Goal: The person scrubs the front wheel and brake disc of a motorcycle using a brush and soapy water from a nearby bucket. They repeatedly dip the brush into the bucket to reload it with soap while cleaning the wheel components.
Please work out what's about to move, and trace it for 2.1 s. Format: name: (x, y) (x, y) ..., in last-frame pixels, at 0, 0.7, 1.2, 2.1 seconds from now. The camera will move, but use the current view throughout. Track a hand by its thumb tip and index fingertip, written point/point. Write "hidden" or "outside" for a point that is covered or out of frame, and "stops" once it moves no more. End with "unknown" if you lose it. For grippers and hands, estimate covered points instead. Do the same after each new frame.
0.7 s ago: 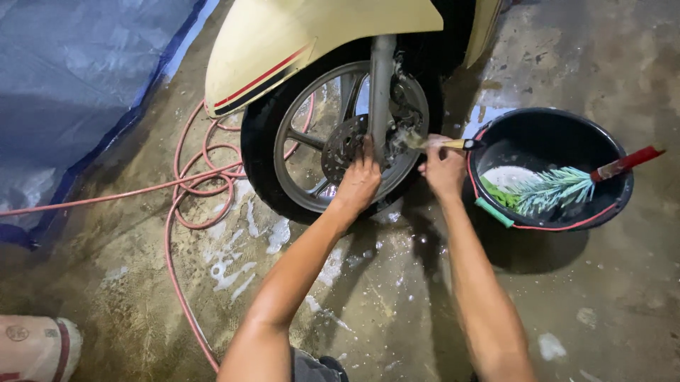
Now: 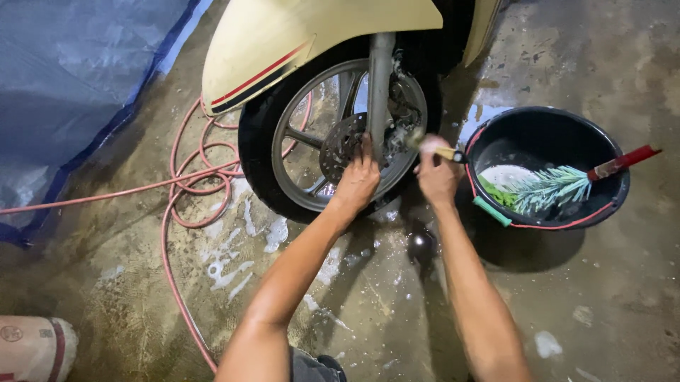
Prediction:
small wooden-handled paintbrush: (438, 150) (440, 161) (423, 168) (415, 157)
right hand: (430, 146)/(427, 147) (433, 157)/(436, 150) (416, 163)/(415, 157) (405, 152)/(407, 143)

